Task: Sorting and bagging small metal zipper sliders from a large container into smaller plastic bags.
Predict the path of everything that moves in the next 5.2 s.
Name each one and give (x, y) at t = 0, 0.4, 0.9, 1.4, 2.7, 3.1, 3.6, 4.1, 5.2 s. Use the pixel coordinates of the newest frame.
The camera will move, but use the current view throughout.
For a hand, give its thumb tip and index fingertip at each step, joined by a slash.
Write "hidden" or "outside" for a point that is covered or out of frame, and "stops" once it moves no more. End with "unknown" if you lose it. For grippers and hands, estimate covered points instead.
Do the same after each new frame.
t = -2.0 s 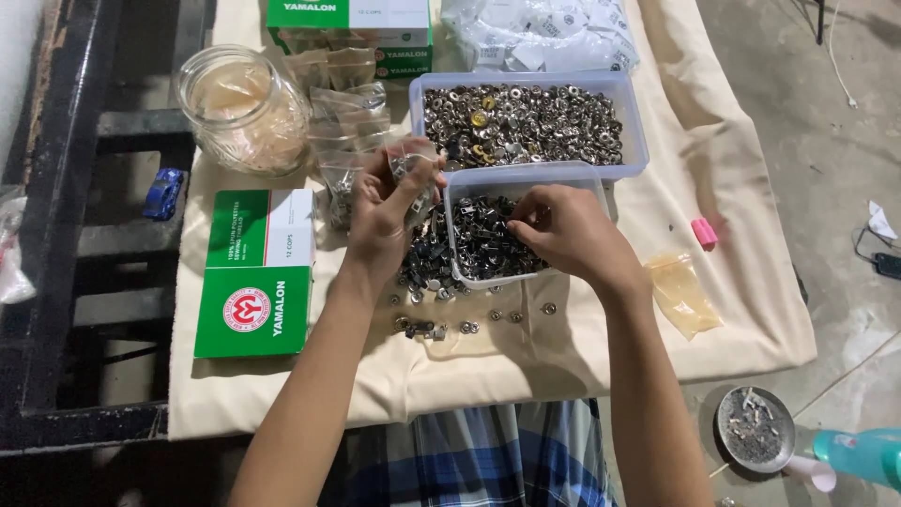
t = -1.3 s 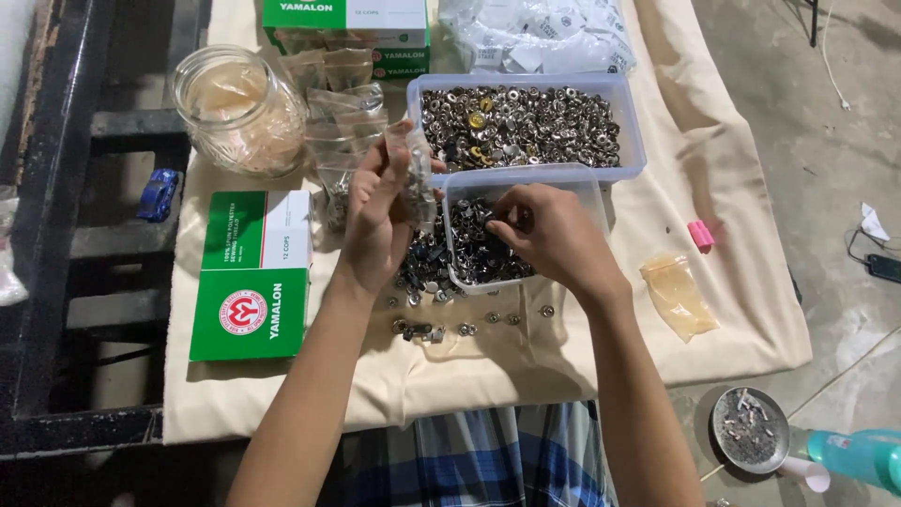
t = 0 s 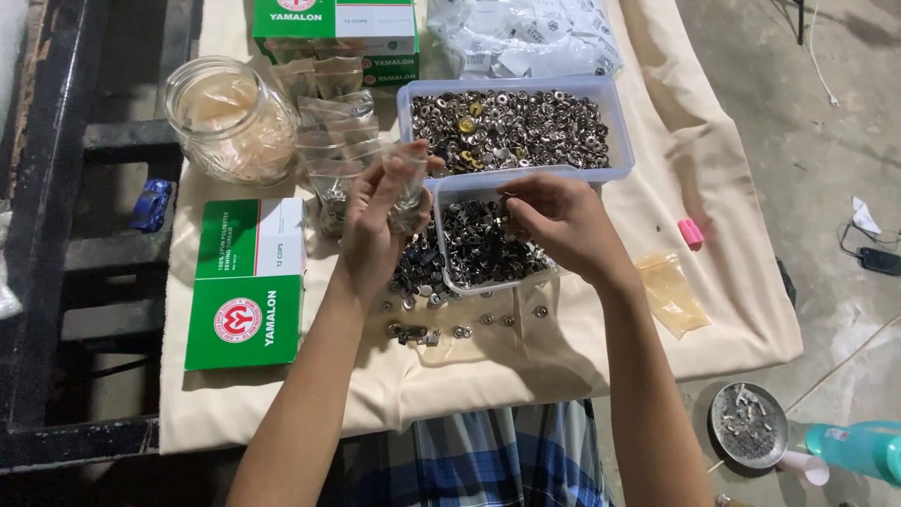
small clear zip bag filled with metal parts: (405, 190) (431, 186) (437, 209) (392, 183) (363, 195) (342, 202) (339, 220) (345, 228) (345, 228)
left hand: (389, 162)/(424, 142) (438, 190)/(439, 144) (472, 224)/(452, 152) (379, 163)/(406, 145) (350, 311)/(330, 231) (429, 298)/(383, 256) (379, 340)/(370, 307) (335, 301)/(330, 292) (154, 108)/(110, 56)
right hand: (509, 206)/(498, 189) (507, 203)/(494, 175) (468, 199)/(459, 187) (499, 197)/(485, 183) (378, 208)/(372, 205) (361, 208)/(360, 202) (355, 216)/(342, 178) (378, 349)/(379, 353) (340, 329)/(348, 336)

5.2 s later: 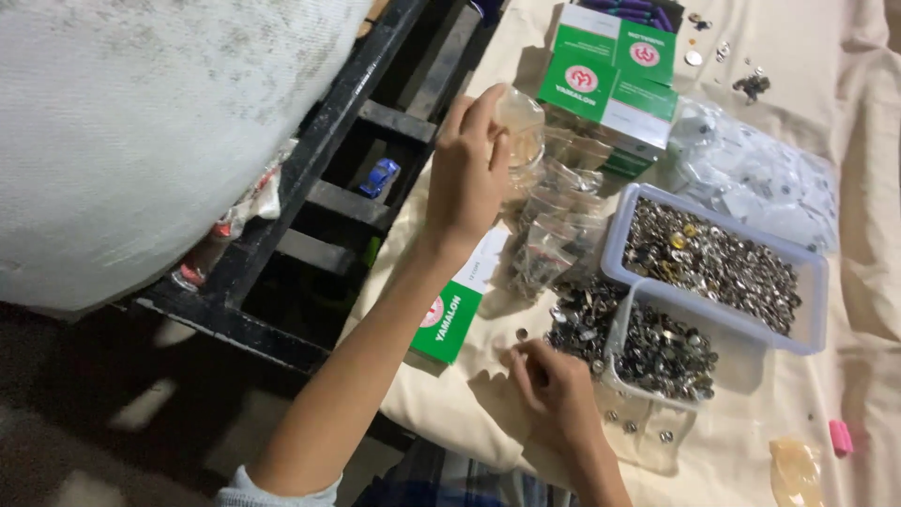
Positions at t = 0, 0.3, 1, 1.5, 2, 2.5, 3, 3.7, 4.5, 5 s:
small clear zip bag: (517, 110) (570, 321) (572, 371) (580, 373) (588, 375) (585, 378) (576, 380) (576, 375) (586, 378) (563, 345)
left hand: (501, 134)/(508, 94) (567, 319)/(558, 289) (586, 393)/(578, 372) (572, 366)/(569, 349) (568, 353)/(572, 363) (574, 370)/(574, 344) (618, 414)/(595, 412) (592, 384)/(599, 367) (599, 386)/(605, 352) (582, 354)/(576, 321)
right hand: (512, 353)/(513, 362) (592, 359)/(586, 327) (591, 379)/(592, 376) (606, 380)/(609, 375) (612, 383)/(616, 380) (614, 382)/(614, 379) (606, 374)/(606, 362) (605, 382)/(610, 371) (604, 389)/(603, 381) (610, 370)/(620, 350)

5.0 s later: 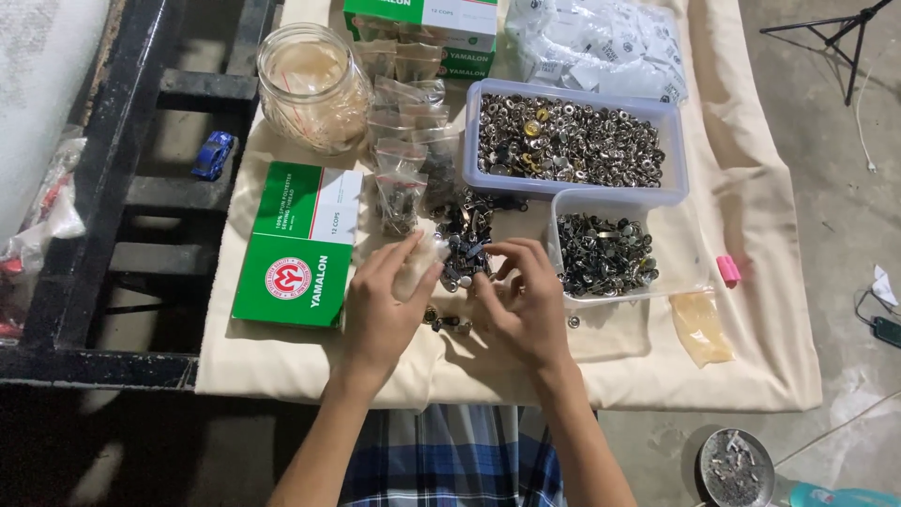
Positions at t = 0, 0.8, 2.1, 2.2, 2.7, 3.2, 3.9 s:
small clear zip bag: (421, 265) (415, 290) (422, 274) (429, 254) (426, 255) (423, 254) (413, 255)
left hand: (441, 267)/(429, 236) (430, 293)/(412, 289) (416, 268)/(422, 259) (421, 253)/(427, 242) (424, 257)/(428, 244) (421, 256)/(428, 248) (409, 250)/(412, 239)
right hand: (476, 274)/(480, 251) (498, 322)/(500, 317) (484, 278)/(479, 255) (488, 258)/(470, 231) (543, 342)/(562, 323) (517, 329)/(514, 325) (439, 327)/(429, 315)

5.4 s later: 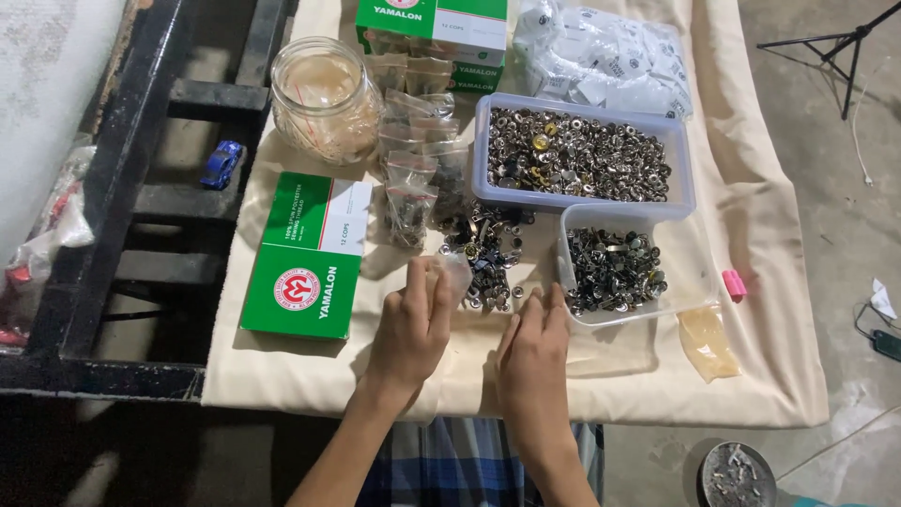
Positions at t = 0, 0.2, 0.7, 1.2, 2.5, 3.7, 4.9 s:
small clear zip bag: (449, 277) (440, 273) (451, 277) (430, 265) (420, 264) (449, 276) (419, 266)
left hand: (445, 280)/(443, 277) (435, 270)/(436, 269) (447, 276)/(446, 273) (426, 268)/(427, 266) (419, 264)/(415, 259) (468, 289)/(448, 252) (418, 261)/(425, 242)
right hand: (515, 316)/(526, 295) (501, 309)/(506, 273) (505, 318)/(517, 286) (500, 342)/(527, 308) (486, 301)/(490, 267) (496, 261)/(494, 250) (509, 272)/(499, 250)

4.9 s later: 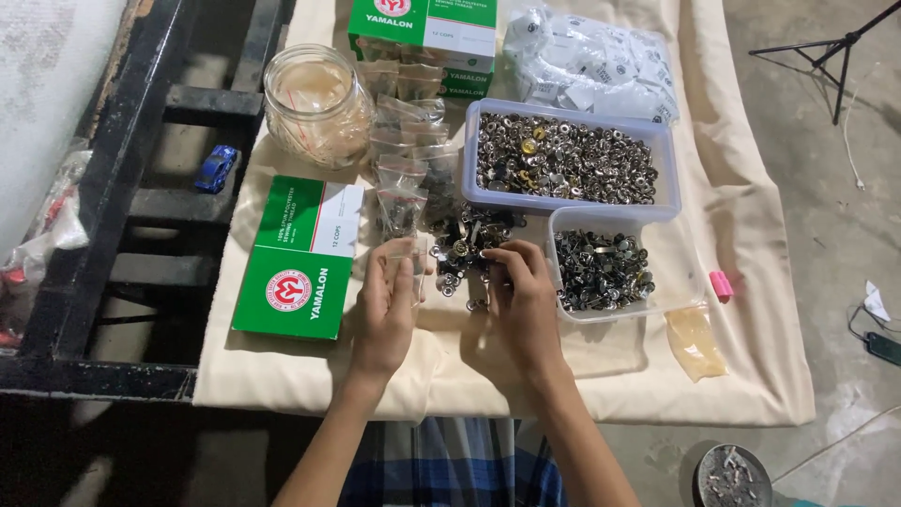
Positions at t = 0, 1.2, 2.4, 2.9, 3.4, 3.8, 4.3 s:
small clear zip bag: (407, 268) (418, 270) (406, 260) (434, 252) (455, 244) (465, 223) (460, 242)
left hand: (406, 262)/(413, 244) (425, 267)/(426, 247) (415, 249)/(420, 247) (418, 212)/(479, 222) (465, 249)/(458, 232) (446, 257)/(440, 239) (466, 263)/(459, 216)
right hand: (497, 273)/(487, 252) (476, 272)/(478, 251) (489, 256)/(496, 230) (478, 270)/(485, 235) (487, 246)/(487, 235) (491, 245)/(492, 230) (512, 234)/(506, 220)

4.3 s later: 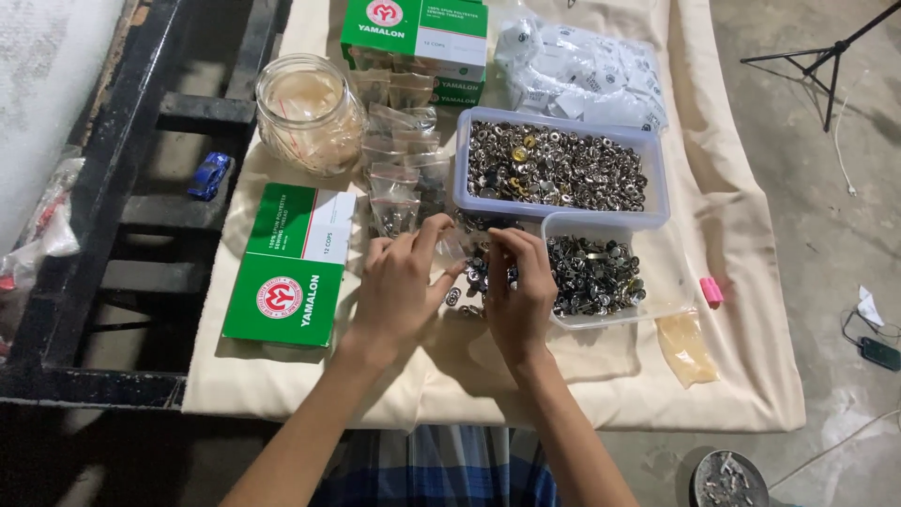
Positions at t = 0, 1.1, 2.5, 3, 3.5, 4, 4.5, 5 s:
small clear zip bag: (450, 249) (426, 257) (442, 262) (420, 256) (444, 271) (468, 244) (450, 237) (449, 242)
left hand: (457, 270)/(450, 224) (447, 256)/(423, 225) (459, 276)/(446, 241) (440, 255)/(434, 231) (447, 307)/(451, 234) (435, 266)/(399, 214) (407, 239)/(396, 217) (427, 249)/(409, 217)
right hand: (501, 242)/(496, 227) (472, 258)/(482, 234) (489, 249)/(479, 242) (495, 251)/(486, 231) (464, 260)/(456, 269) (513, 245)/(483, 241) (486, 256)/(460, 239) (466, 265)/(453, 238)

